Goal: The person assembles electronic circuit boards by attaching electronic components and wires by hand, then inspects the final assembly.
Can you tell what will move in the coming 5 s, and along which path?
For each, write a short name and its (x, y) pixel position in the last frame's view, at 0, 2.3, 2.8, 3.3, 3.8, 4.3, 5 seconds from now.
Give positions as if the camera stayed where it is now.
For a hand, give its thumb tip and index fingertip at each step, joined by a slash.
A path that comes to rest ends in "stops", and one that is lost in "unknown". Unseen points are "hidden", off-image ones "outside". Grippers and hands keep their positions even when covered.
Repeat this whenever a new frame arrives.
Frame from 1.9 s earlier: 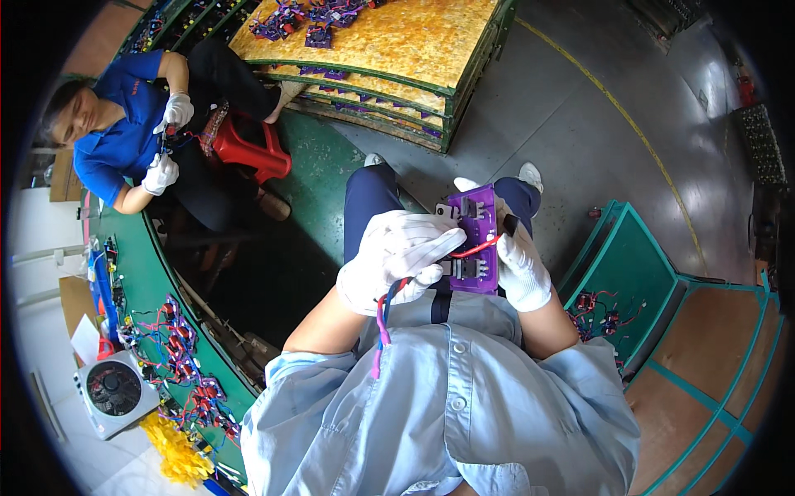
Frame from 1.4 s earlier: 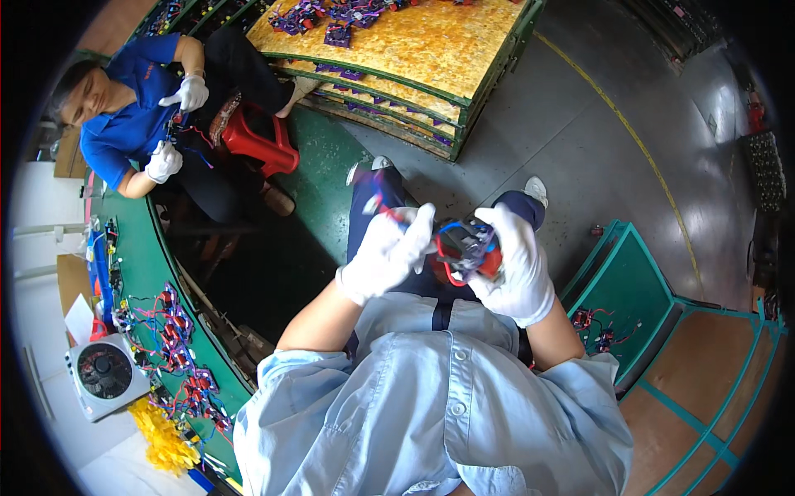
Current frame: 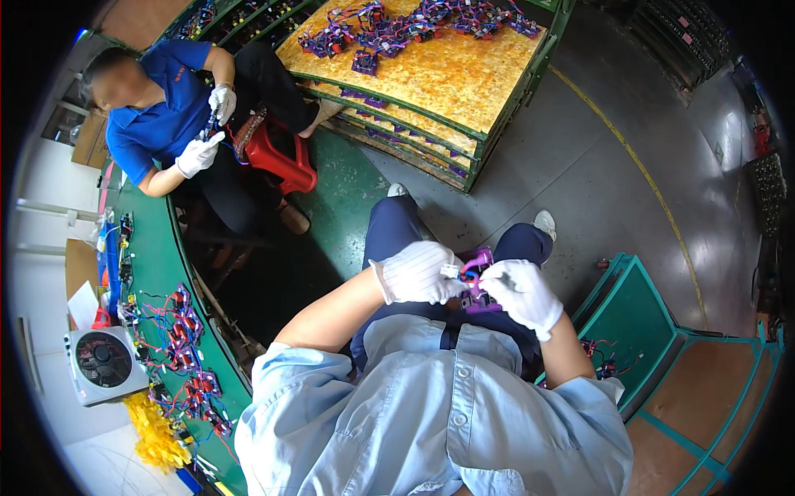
purple circuit board with wires: (478, 284) (490, 255) (473, 294) (453, 270) (498, 277) (501, 293) (511, 284)
left hand: (462, 284)/(444, 286) (455, 225)/(480, 226) (476, 254)/(491, 251) (432, 203)/(444, 232) (428, 195)/(456, 228) (503, 258)/(481, 269) (405, 276)/(457, 278)
right hand: (485, 282)/(482, 286) (551, 235)/(542, 241) (496, 246)/(493, 241) (440, 290)/(475, 233) (520, 270)/(498, 235) (525, 271)/(501, 255) (536, 284)/(511, 252)

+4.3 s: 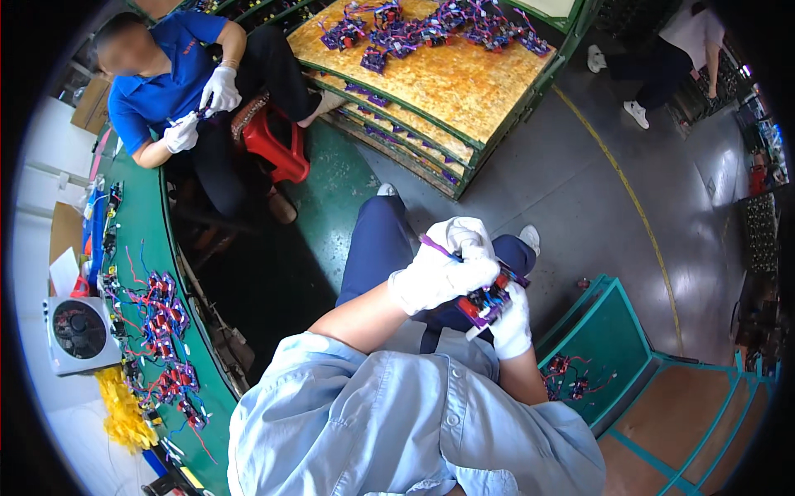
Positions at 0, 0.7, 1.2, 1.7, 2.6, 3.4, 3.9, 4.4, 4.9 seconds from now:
purple circuit board with wires: (487, 299) (499, 290) (506, 288) (534, 280) (487, 263) (491, 275) (502, 279) (496, 275) (485, 254)
thin white-handled metal tool: hidden hidden hidden hidden hidden (549, 278) (557, 263) (557, 267) hidden
left hand: (495, 263)/(471, 272) (402, 268)/(448, 278) (435, 279)/(484, 273) (435, 322)/(452, 284) (466, 252)/(469, 237) (467, 244)/(473, 251) (458, 251)/(485, 244) (475, 252)/(480, 254) (454, 216)/(461, 236)
right hand: (511, 281)/(489, 263) (522, 295)/(500, 261) (524, 289)/(506, 254) (556, 306)/(560, 238) (483, 276)/(514, 237) (503, 265)/(520, 238) (538, 256)/(528, 236) (529, 253)/(525, 239) (529, 266)/(529, 237)

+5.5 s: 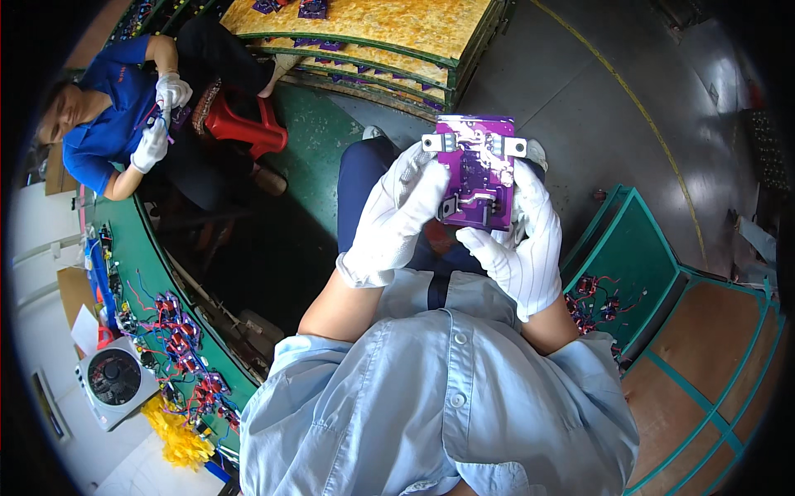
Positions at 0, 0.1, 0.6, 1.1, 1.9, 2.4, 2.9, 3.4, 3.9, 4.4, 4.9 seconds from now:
purple circuit board with wires: (476, 172) (481, 175) (484, 171) (481, 176) (486, 184) (459, 203) (558, 282) (626, 301) hidden hidden hidden
thin white-handled metal tool: hidden hidden hidden (559, 221) hidden hidden hidden hidden hidden hidden (477, 188)
left hand: (442, 168)/(454, 140) (408, 156)/(456, 146) (443, 179)/(459, 145) (443, 200)/(440, 147) (364, 162)/(448, 151) (425, 199)/(420, 175) (553, 282)/(566, 280) (499, 179)/(507, 163) (410, 161)/(403, 143) unknown
right hand: (461, 234)/(509, 159) (472, 230)/(512, 160) (501, 212)/(509, 160) (520, 213)/(513, 170) (567, 221)/(523, 176) (503, 204)/(479, 171) (570, 245)/(558, 227) (629, 284)/(627, 278) (599, 269)/(597, 261) (516, 172)/(509, 169) (438, 143)/(437, 141)

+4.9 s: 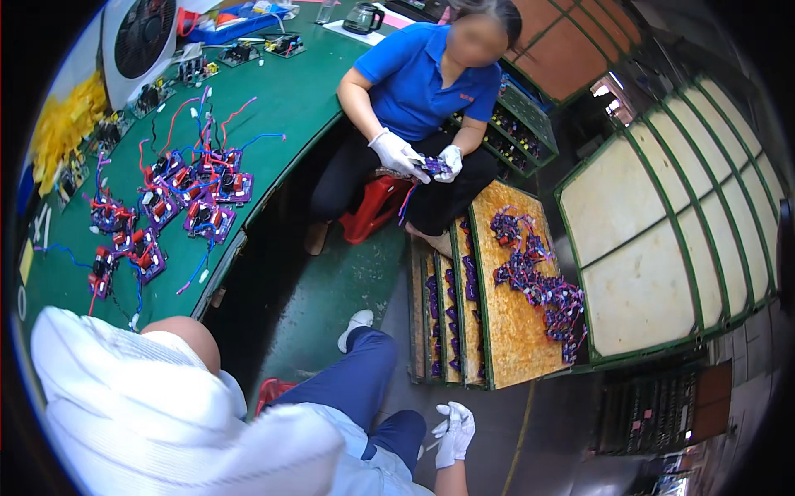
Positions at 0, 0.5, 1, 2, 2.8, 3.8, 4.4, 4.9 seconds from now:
thin white-handled metal tool: (437, 443) (391, 441) (384, 458) (465, 433) (395, 452) (403, 440) stops
purple circuit board with wires: (209, 221) (209, 221) (209, 221) (209, 221) (209, 221) (209, 221) (188, 206) hidden
purple circuit board with wires: (230, 187) (230, 187) (230, 187) (230, 187) (230, 187) (230, 187) (230, 187) (223, 161)
left hand: (307, 445)/(317, 364) (395, 358)/(407, 353) (402, 391)/(400, 406) (396, 387)/(394, 399) (403, 388)/(400, 399) (276, 178)/(266, 156) (206, 217)/(205, 213) (243, 158)/(231, 136)
right hand: (452, 409)/(449, 405) (412, 413)/(399, 408) (401, 445)/(389, 437) (489, 417)/(479, 414) (418, 436)/(403, 429) (418, 423)/(404, 420) stops

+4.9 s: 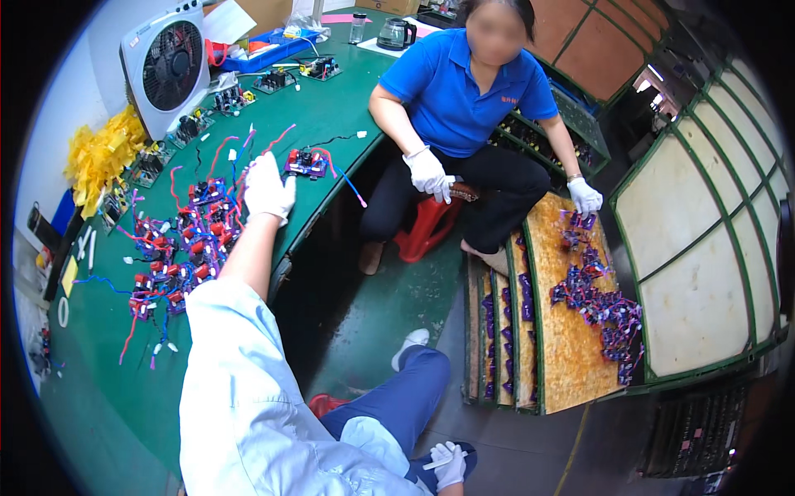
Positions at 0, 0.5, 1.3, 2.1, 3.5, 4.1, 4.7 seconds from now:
thin white-handled metal tool: (442, 463) (436, 466) (434, 461) (421, 458) hidden hidden (446, 457)
purple circuit board with wires: (258, 184) (226, 182) (221, 179) hidden hidden (251, 209) (251, 209)
purple circuit board with wires: (307, 164) (307, 164) (307, 164) (285, 168) hidden (233, 252) (233, 252)
left hand: (279, 180)/(265, 158) (243, 161)/(235, 166) (243, 154)/(237, 149) (301, 148)/(292, 133) (508, 455)/(530, 429) outside/(487, 490) (438, 471)/(441, 463)
right hand: (457, 445)/(444, 441) (448, 451)/(436, 448) (446, 445)/(436, 444) (440, 439)/(429, 436) (451, 445)/(441, 439) (466, 428)/(454, 423) (463, 447)/(452, 440)

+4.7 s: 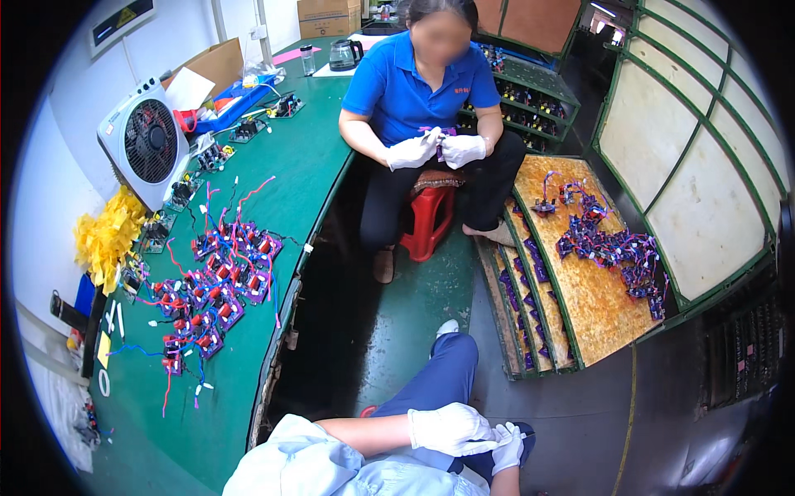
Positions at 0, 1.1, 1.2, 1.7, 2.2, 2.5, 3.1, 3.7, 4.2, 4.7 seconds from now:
thin white-handled metal tool: (503, 440) (499, 443) (502, 443) (521, 452) (528, 452) (531, 452) (534, 459) (530, 441) (537, 440) (555, 466)
left hand: (486, 449)/(489, 442) (477, 447)/(479, 439) (476, 443)/(477, 436) (472, 428)/(473, 424) (467, 420)/(468, 417) (469, 415)/(471, 410) (474, 431)/(476, 426) (475, 429)/(477, 430) (520, 419)/(512, 421) (607, 409)/(592, 411)
right hand: (517, 427)/(505, 423) (516, 428)/(503, 423) (520, 429)/(507, 423) (536, 439)/(525, 433) (545, 435)/(534, 430) (550, 437)/(539, 432) (555, 453)/(549, 443) (551, 428)/(537, 422) (552, 424)/(543, 420) (564, 447)/(554, 447)

